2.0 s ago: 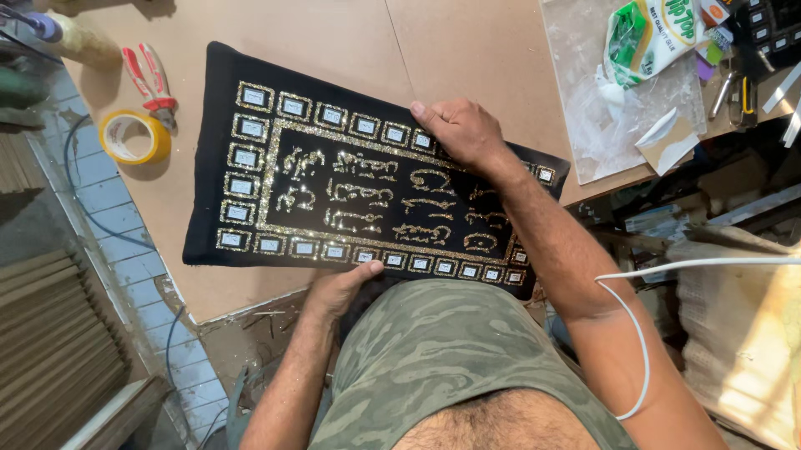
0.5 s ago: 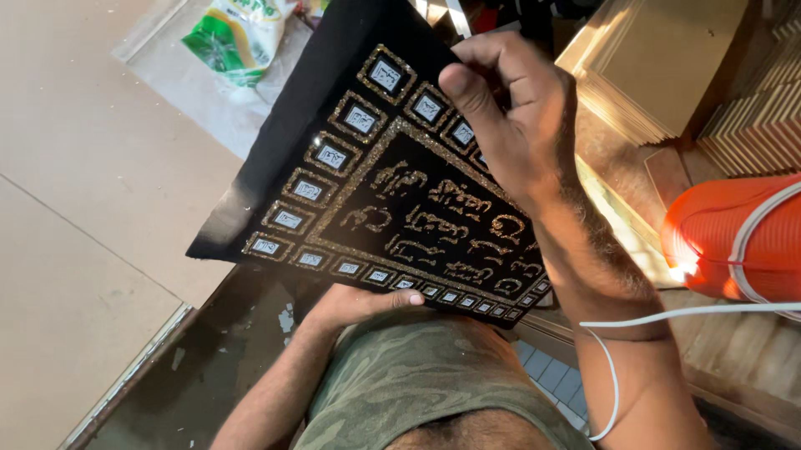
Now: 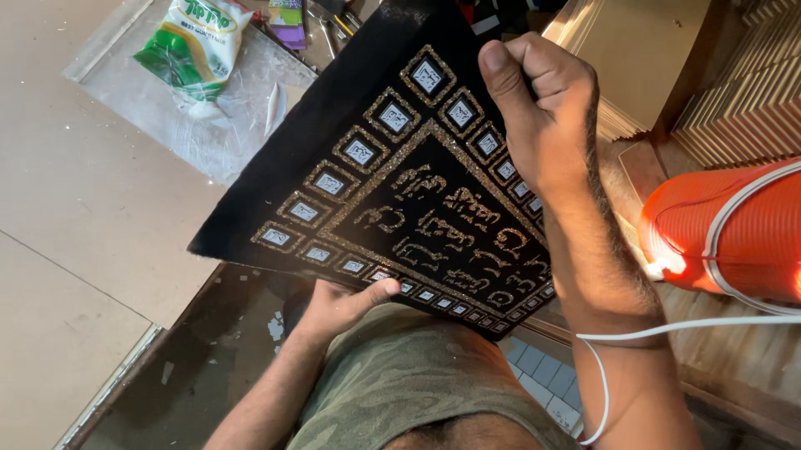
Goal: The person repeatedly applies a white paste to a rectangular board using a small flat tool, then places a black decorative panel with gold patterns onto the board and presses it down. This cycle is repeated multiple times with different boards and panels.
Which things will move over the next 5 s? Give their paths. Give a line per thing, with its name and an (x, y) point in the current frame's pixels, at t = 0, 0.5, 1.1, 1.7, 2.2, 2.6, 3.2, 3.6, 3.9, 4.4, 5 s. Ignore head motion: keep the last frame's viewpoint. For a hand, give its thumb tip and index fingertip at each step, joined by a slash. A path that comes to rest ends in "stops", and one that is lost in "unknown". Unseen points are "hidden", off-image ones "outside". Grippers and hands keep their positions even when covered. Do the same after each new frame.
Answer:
black panel with gold calligraphy: (438, 235) (457, 240) (452, 243) (449, 246) (444, 255) (400, 229) (381, 223) (382, 221) (405, 193) (406, 166) outside
left hand: (393, 288)/(387, 257) (405, 299)/(399, 265) (401, 296)/(392, 262) (396, 297)/(387, 259) (393, 306)/(386, 268) (346, 280)/(336, 251) (315, 261)/(315, 242) (310, 261)/(313, 241) (335, 240)/(334, 225) (308, 198)/(327, 183) (326, 152)/(359, 144)
right hand: (486, 46)/(504, 100) (497, 14)/(504, 69) (479, 60)/(484, 83) (505, 34)/(487, 31) (464, 63)/(438, 76) (502, 143)/(496, 152) (564, 178)/(547, 194) (553, 190)/(547, 203) (430, 248)/(475, 175) (568, 248)/(552, 238) outside

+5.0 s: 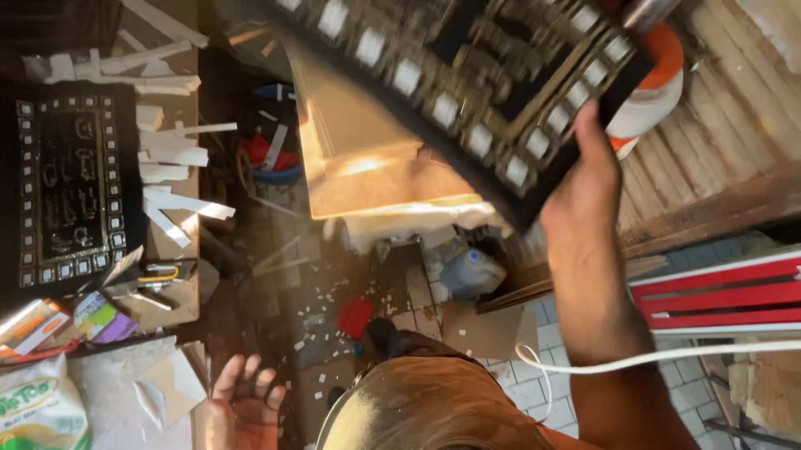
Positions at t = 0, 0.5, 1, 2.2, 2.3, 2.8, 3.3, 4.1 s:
black panel with gold calligraphy: (482, 44) outside outside hidden hidden hidden hidden hidden
rectangular tan board: (350, 119) (350, 119) (350, 119) (119, 394) outside outside outside outside
small flat paste spreader card: (169, 389) (169, 389) (169, 389) (169, 389) (169, 389) (169, 389) (183, 387) outside
left hand: (209, 406)/(235, 364) (253, 375)/(270, 346) (254, 383)/(275, 357) outside outside outside outside outside
right hand: (595, 114)/(571, 90) outside outside (266, 392)/(264, 384) outside (183, 437)/(204, 403) (153, 433)/(159, 427) outside

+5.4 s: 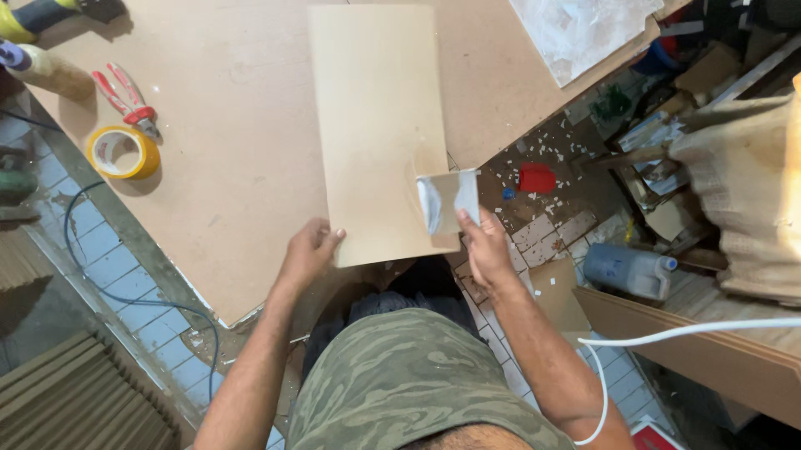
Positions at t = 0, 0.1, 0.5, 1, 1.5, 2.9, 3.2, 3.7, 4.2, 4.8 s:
rectangular tan board: (382, 135) (352, 127) (415, 138) stops
small flat paste spreader card: (448, 201) (475, 188) (446, 176) (456, 171) (421, 133) outside (566, 40) (474, 167) (471, 139) (359, 277)
left hand: (341, 230)/(330, 227) (354, 235)/(351, 242) (337, 200)/(312, 167) (339, 200)/(307, 155) (333, 196)/(308, 156) (354, 217)/(314, 202) (361, 227)/(332, 223) (331, 209)/(299, 164) stops
right hand: (462, 214)/(456, 202) (484, 200)/(478, 191) (459, 198)/(453, 180) (462, 190)/(460, 181) (416, 139)/(419, 141) (588, 17)/(573, 0) (572, 53)/(569, 50) (488, 182)/(473, 171) (478, 132)/(477, 134) (387, 282)/(376, 274)

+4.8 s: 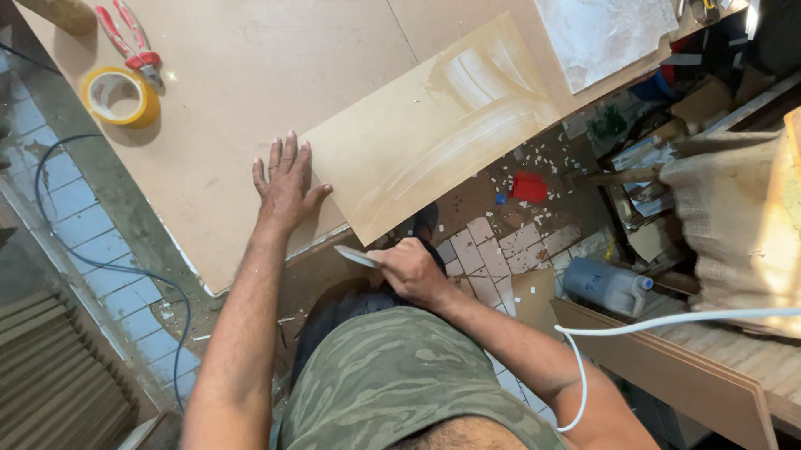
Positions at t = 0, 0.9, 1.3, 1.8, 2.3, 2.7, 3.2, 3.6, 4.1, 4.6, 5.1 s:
rectangular tan board: (429, 129) (342, 82) (337, 81) (322, 78) (313, 87) (315, 107) (317, 107) (317, 107) (317, 107) (344, 120) (369, 141)
small flat paste spreader card: (358, 256) (477, 190) (490, 202) (444, 192) (446, 182) (394, 226) (412, 176) (434, 154) (392, 166) (471, 193) (501, 145)
left hand: (334, 190)/(307, 139) (379, 181)/(364, 153) (381, 198)/(376, 164) (379, 167)/(363, 133) (344, 190)/(338, 162) (320, 189)/(317, 177) (316, 194)/(318, 173) (321, 196)/(320, 171) (323, 194)/(321, 171) (355, 226)/(367, 193) (318, 204)/(253, 182)
right hand: (384, 266)/(374, 256) (489, 205)/(482, 196) (501, 217)/(494, 208) (458, 200)/(447, 188) (460, 191)/(447, 181) (416, 225)/(401, 219) (429, 188)/(412, 172) (452, 182)/(447, 166) (404, 185)/(400, 176) (484, 199)/(476, 191) (519, 152)/(506, 149)

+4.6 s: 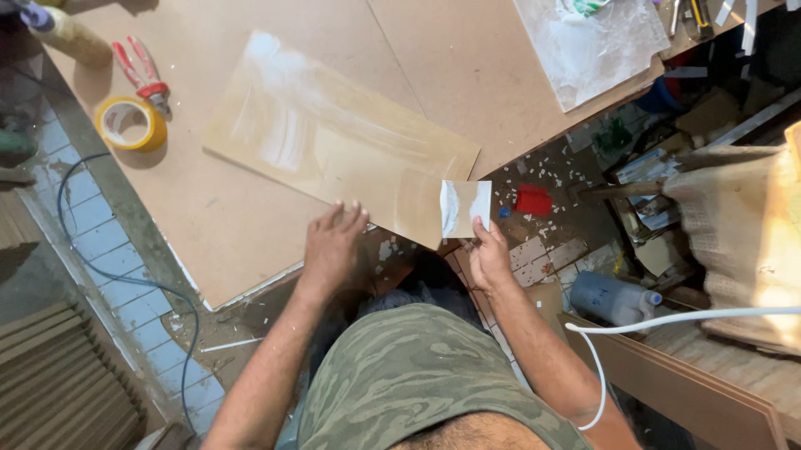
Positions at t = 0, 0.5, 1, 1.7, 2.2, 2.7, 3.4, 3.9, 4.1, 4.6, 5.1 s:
rectangular tan board: (340, 140) (365, 160) (375, 159) (386, 150) stops
small flat paste spreader card: (466, 209) (493, 163) (591, 45) (531, 116) (450, 208) (390, 220) (360, 201) (392, 218) (357, 181) (292, 170) (480, 155)
left hand: (352, 241)/(363, 210) (317, 220)/(255, 199) (340, 234)/(284, 221) (343, 256)/(289, 217) (339, 258)/(300, 222) (336, 257)/(297, 221) (336, 257)/(285, 222) (334, 256)/(285, 220) (335, 256)/(295, 228) (333, 255)/(283, 225) (331, 256)/(298, 232)
right hand: (478, 215)/(471, 207) (513, 169)/(501, 166) (612, 50)/(614, 49) (550, 122)/(545, 128) (475, 217)/(463, 208) (409, 228)/(405, 221) (389, 211)/(375, 206) (412, 228)/(405, 221) (364, 193)/(362, 185) (300, 177)/(304, 181) (490, 157)/(491, 153)

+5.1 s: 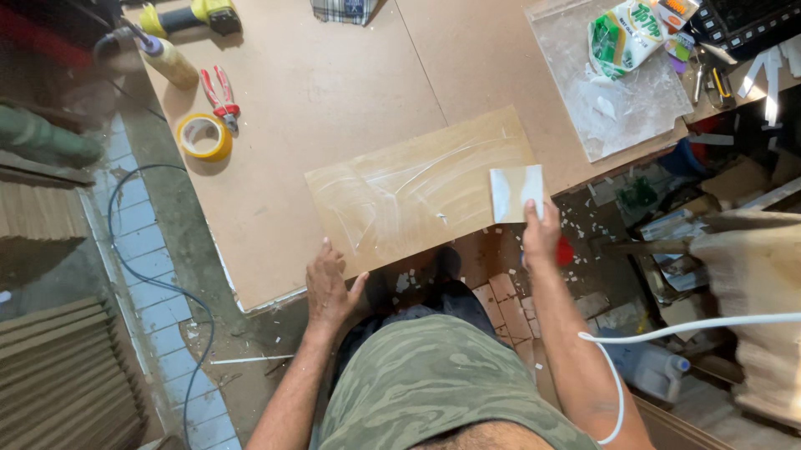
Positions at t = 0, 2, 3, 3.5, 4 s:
small flat paste spreader card: (516, 194) (661, 122) stops
black panel with gold calligraphy: (747, 19) outside outside outside outside
left hand: (365, 275)/(339, 248) (497, 223)/(480, 234) (724, 53)/(695, 65) outside (619, 86)/(623, 60)
right hand: (526, 196)/(527, 193) (771, 28)/(766, 32) outside outside (717, 159)/(726, 120)

